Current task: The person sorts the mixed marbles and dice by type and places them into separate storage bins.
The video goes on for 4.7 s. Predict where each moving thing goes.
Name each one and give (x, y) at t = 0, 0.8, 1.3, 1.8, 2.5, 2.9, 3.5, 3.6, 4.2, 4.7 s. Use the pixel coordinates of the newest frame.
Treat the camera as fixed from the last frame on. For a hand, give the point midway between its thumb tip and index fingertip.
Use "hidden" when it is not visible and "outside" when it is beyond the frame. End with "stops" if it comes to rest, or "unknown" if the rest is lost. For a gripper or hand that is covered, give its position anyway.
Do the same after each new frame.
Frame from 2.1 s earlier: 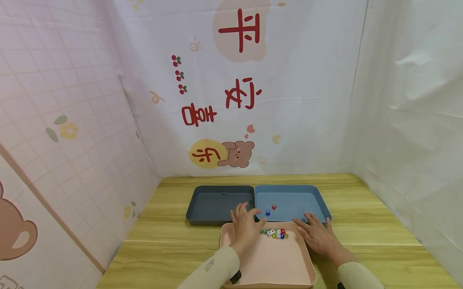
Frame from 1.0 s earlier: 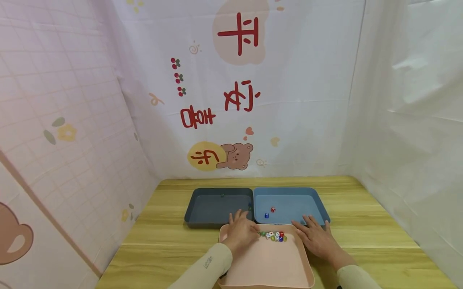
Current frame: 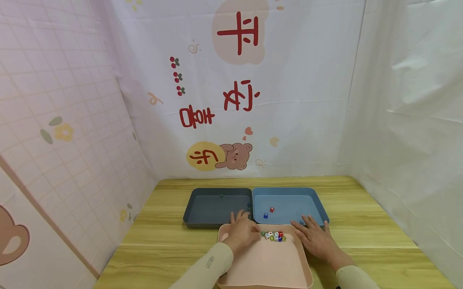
dark green glass marble: (259, 233) (256, 213) (243, 203) (227, 196) (218, 197) hidden hidden hidden (199, 195) (199, 195)
left hand: (261, 236) (256, 216) (243, 205) (227, 197) (217, 197) (218, 196) (231, 197) (236, 198) (253, 207) (263, 219)

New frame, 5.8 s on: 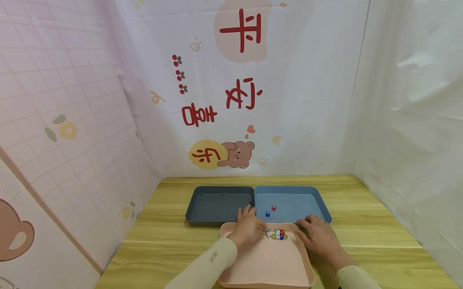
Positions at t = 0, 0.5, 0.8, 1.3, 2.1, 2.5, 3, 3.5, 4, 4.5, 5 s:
green glass marble: (264, 231) (263, 232) (264, 232) (264, 230) (255, 214) (243, 203) (230, 195) (221, 192) hidden hidden hidden
left hand: (265, 234) (265, 236) (266, 237) (265, 232) (256, 215) (244, 205) (230, 197) (222, 193) (216, 191) (210, 196) (213, 206)
right hand: (297, 230) (297, 230) (298, 228) (311, 220) (325, 218) stops

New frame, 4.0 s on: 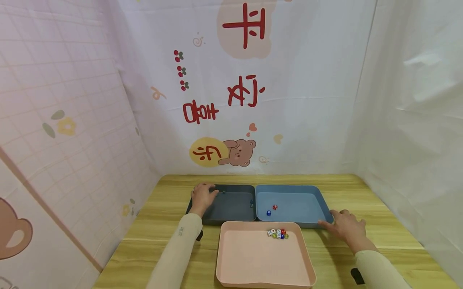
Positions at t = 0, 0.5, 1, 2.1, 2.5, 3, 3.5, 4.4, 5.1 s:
left hand: (217, 190) (211, 194) (214, 205) (227, 238) (225, 238) stops
right hand: (327, 218) (327, 218) (327, 219) (328, 219) (328, 218) (325, 217) (296, 215) (291, 238) (289, 239)

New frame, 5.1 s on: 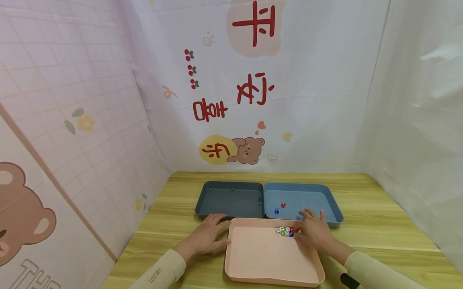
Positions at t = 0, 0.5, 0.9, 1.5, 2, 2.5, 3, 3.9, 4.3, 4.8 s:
yellow-green glass marble: (295, 233) (293, 224) (278, 207) (259, 197) (260, 188) stops
right hand: (297, 237) (296, 230) (279, 212) (261, 205) (256, 195) (272, 197) (280, 204) (290, 231) (291, 237) (289, 237)

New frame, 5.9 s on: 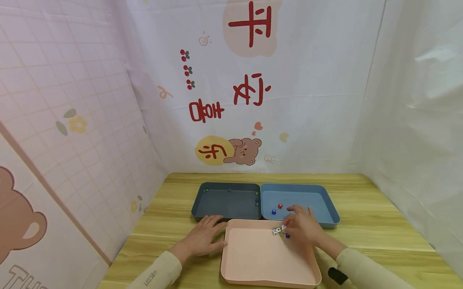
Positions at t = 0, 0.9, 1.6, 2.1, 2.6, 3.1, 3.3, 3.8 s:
white die: (284, 227) (294, 205) (284, 205) stops
right hand: (286, 231) (296, 208) (293, 204) (292, 208) (293, 215) (294, 228) (295, 231) (292, 239)

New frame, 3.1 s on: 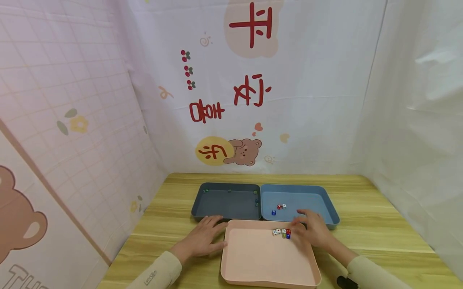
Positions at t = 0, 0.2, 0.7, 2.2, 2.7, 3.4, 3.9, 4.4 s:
blue die: (288, 236) (288, 236) (288, 236) (288, 234) (289, 227) (294, 215) (294, 210) (294, 206)
right hand: (294, 229) (294, 232) (292, 240) (290, 239) (291, 231) (296, 219) (295, 213) (295, 208)

